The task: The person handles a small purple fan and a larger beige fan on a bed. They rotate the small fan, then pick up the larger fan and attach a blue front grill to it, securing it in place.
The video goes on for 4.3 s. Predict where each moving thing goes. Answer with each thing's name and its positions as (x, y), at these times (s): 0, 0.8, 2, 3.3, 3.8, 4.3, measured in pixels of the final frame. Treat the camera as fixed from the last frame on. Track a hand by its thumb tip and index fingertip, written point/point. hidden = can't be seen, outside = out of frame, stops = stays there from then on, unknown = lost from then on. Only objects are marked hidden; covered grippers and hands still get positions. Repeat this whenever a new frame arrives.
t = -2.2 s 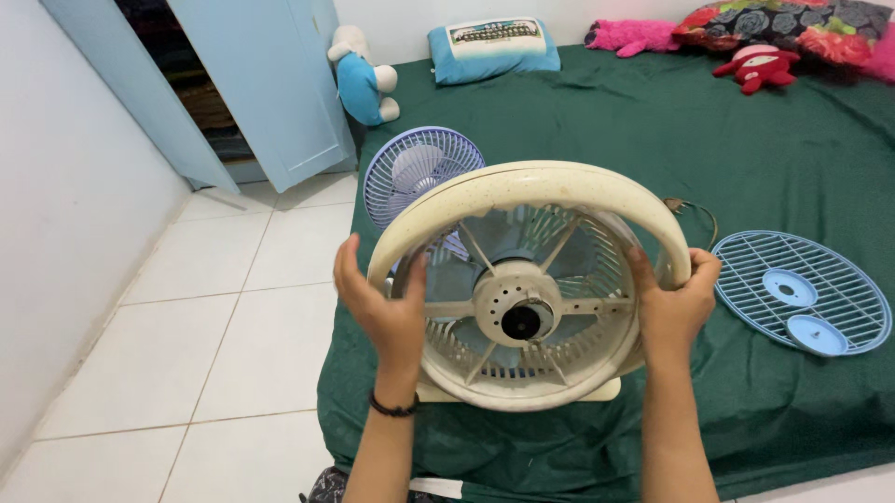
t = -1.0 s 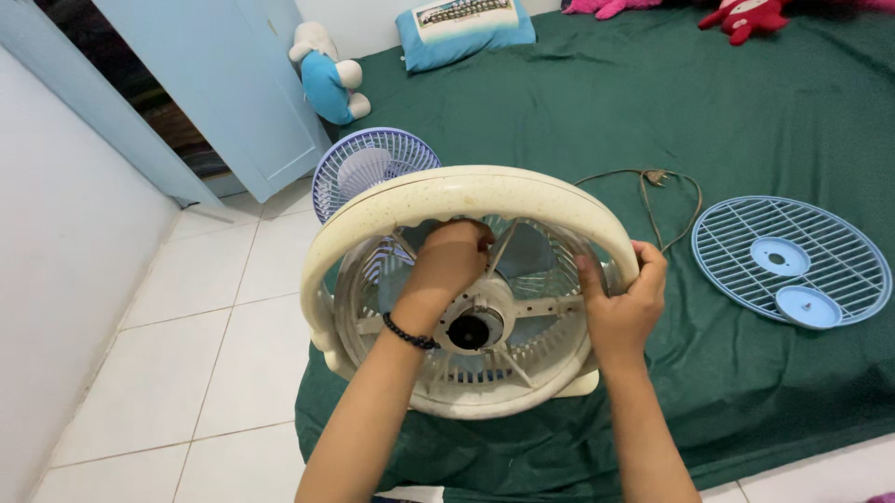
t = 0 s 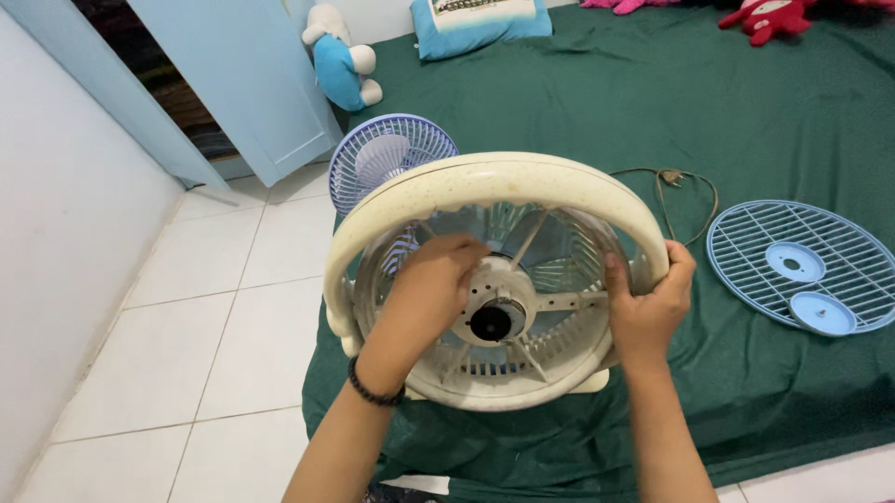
large beige fan: (495, 284) (504, 300) (498, 283) (493, 284) (495, 270) (492, 269)
left hand: (467, 271)/(485, 251) (509, 387)/(456, 287) (513, 339)/(473, 328) (479, 354)/(492, 332) (494, 327)/(489, 309) (498, 322)/(487, 311)
right hand: (606, 256)/(658, 243) (626, 281)/(683, 268) (613, 260)/(665, 253) (612, 267)/(663, 256) (610, 251)/(659, 234) (612, 249)/(660, 232)

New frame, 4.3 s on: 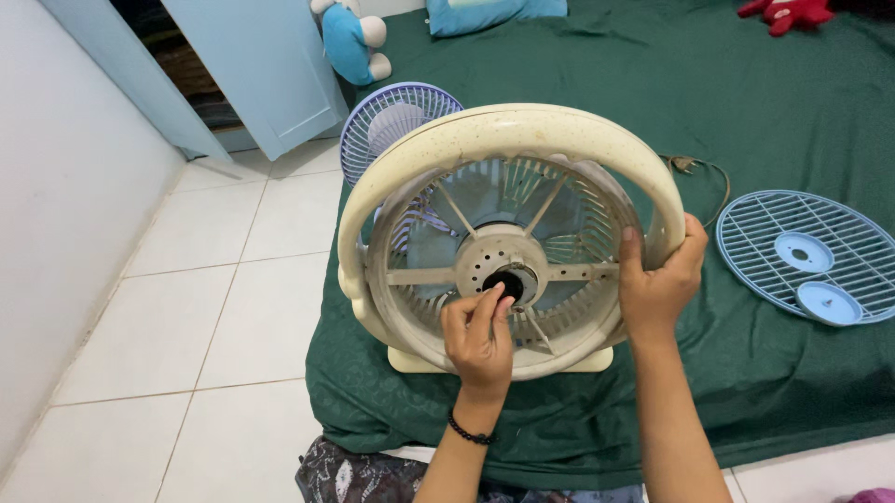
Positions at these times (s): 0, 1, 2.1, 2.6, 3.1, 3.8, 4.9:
left hand: (510, 299)/(501, 286) (389, 283)/(335, 266) (387, 285)/(341, 266) (387, 285)/(341, 265) (501, 323)/(464, 296) (705, 370)/(717, 339) (716, 349)/(708, 322)
right hand: (627, 229)/(677, 214) (500, 322)/(521, 279) (507, 312)/(491, 296) (510, 314)/(492, 297) (583, 326)/(579, 307) (843, 386)/(862, 370) (817, 321)/(829, 310)

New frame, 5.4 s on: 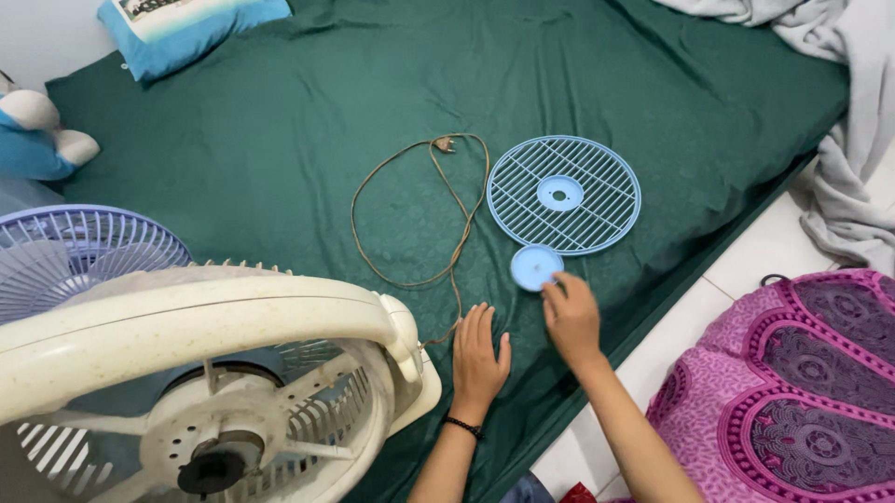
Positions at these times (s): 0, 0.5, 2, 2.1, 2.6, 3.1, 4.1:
round blue fan grill: (562, 194) (562, 194) (605, 297) (598, 305) (555, 383) (471, 376) (323, 401)
small round blue cap: (536, 267) (510, 284) stops
left hand: (505, 335)/(489, 308) (500, 337)/(487, 310) (536, 408)/(517, 361) (532, 413)/(521, 373) (465, 502)/(472, 493) (357, 499)/(350, 465) outside
right hand: (546, 299)/(546, 287) (568, 271)/(569, 265) (666, 365)/(654, 368) (663, 376)/(648, 378) (640, 459)/(611, 449) (588, 420)/(587, 402) (419, 426)/(419, 388)

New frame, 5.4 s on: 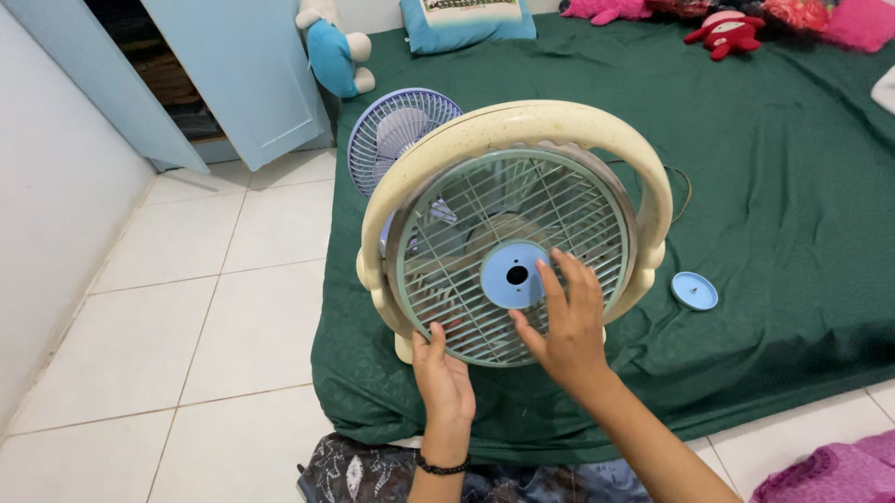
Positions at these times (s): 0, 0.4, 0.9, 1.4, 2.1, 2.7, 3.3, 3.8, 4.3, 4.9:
left hand: (433, 325)/(433, 305) (437, 334)/(410, 314) (439, 334)/(420, 310) (407, 297)/(372, 280) (401, 281)/(366, 252) (427, 285)/(365, 255) (412, 283)/(358, 257) (404, 285)/(359, 255) (405, 285)/(358, 260) (414, 305)/(368, 289)
right hand: (515, 312)/(543, 262) (509, 312)/(541, 252) (510, 309)/(540, 254) (513, 306)/(545, 247) (501, 304)/(553, 252) (490, 313)/(555, 259) (509, 313)/(547, 261) (497, 308)/(552, 261) stops

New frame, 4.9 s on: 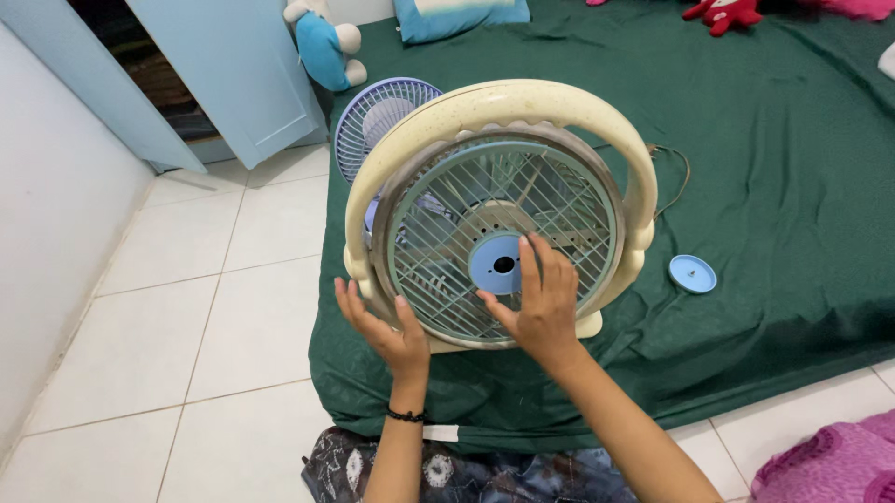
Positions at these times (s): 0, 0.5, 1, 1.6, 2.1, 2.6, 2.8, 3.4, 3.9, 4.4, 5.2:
left hand: (399, 297)/(352, 283) (398, 291)/(358, 272) (488, 278)/(490, 264) (485, 270)/(485, 247) (489, 267)/(489, 242) (488, 271)/(492, 242) (487, 271)/(492, 243) (488, 270)/(491, 238) (488, 268)/(481, 242) (489, 269)/(484, 242) (367, 218)/(340, 186)
right hand: (484, 293)/(525, 242) (489, 294)/(524, 238) (493, 291)/(533, 237) (505, 297)/(525, 236) (504, 293)/(533, 233) (503, 295)/(536, 237) (505, 296)/(533, 240) (502, 290)/(532, 236) (509, 293)/(517, 225) (522, 273)/(539, 233) (557, 269)/(578, 228)

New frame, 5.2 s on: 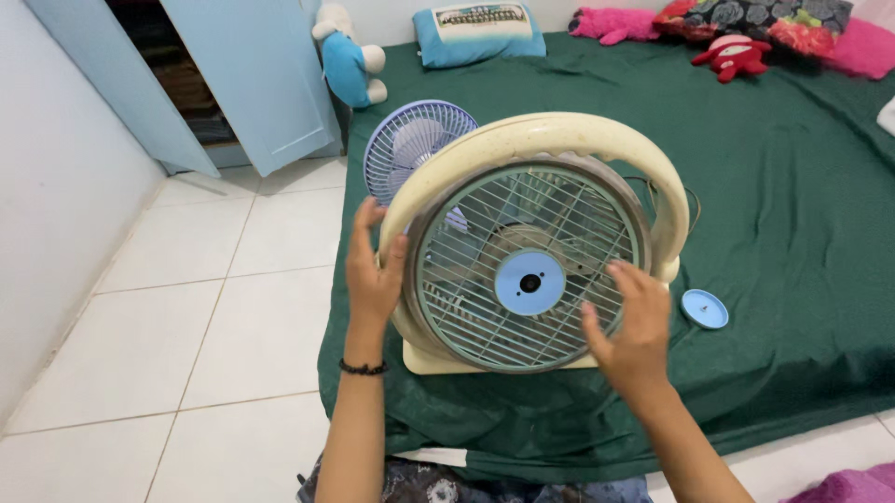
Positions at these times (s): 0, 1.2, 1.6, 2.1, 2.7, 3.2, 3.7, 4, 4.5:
left hand: (402, 236)/(376, 203) (403, 241)/(391, 218) (401, 241)/(388, 221) stops
right hand: (586, 302)/(612, 263) (510, 313)/(515, 258) (494, 313)/(539, 255) (529, 323)/(524, 256) (499, 312)/(548, 258) (528, 306)/(502, 263) (508, 316)/(514, 255) (493, 310)/(527, 252) (657, 241)/(723, 216)

